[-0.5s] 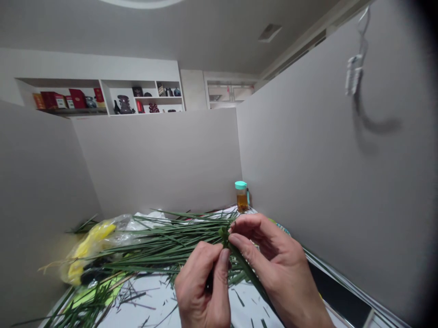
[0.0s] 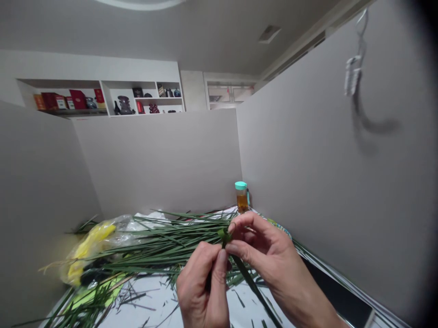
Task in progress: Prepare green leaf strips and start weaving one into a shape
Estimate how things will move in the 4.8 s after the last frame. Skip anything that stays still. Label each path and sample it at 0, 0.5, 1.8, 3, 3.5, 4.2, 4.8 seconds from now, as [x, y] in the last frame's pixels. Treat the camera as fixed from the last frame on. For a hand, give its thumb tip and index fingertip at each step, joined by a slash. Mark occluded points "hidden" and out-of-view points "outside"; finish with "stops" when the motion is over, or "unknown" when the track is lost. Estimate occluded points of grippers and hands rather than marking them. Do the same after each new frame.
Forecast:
partly woven green leaf strip: [224, 241] [218, 237] [219, 247] [226, 255] [238, 252] [233, 250] [238, 252]
left hand: [225, 253]/[234, 262] [220, 248]/[226, 255] [217, 246]/[222, 259] [222, 247]/[226, 257] [236, 250]/[239, 257] [233, 241]/[232, 259] [239, 246]/[240, 263]
right hand: [225, 241]/[233, 238] [229, 243]/[224, 246] [223, 254]/[223, 263] [228, 254]/[239, 271] [234, 238]/[235, 240] [236, 233]/[222, 227] [238, 243]/[236, 246]

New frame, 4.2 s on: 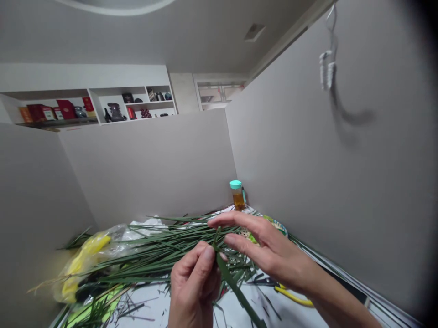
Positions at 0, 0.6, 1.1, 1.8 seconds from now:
partly woven green leaf strip: [219, 255] [225, 256] [225, 257] [229, 259]
left hand: [217, 246]/[220, 264] [223, 251]/[229, 267] [225, 252]/[229, 264] [227, 255]/[228, 276]
right hand: [222, 236]/[209, 232] [224, 247]/[223, 250] [233, 246]/[228, 248] [239, 236]/[235, 245]

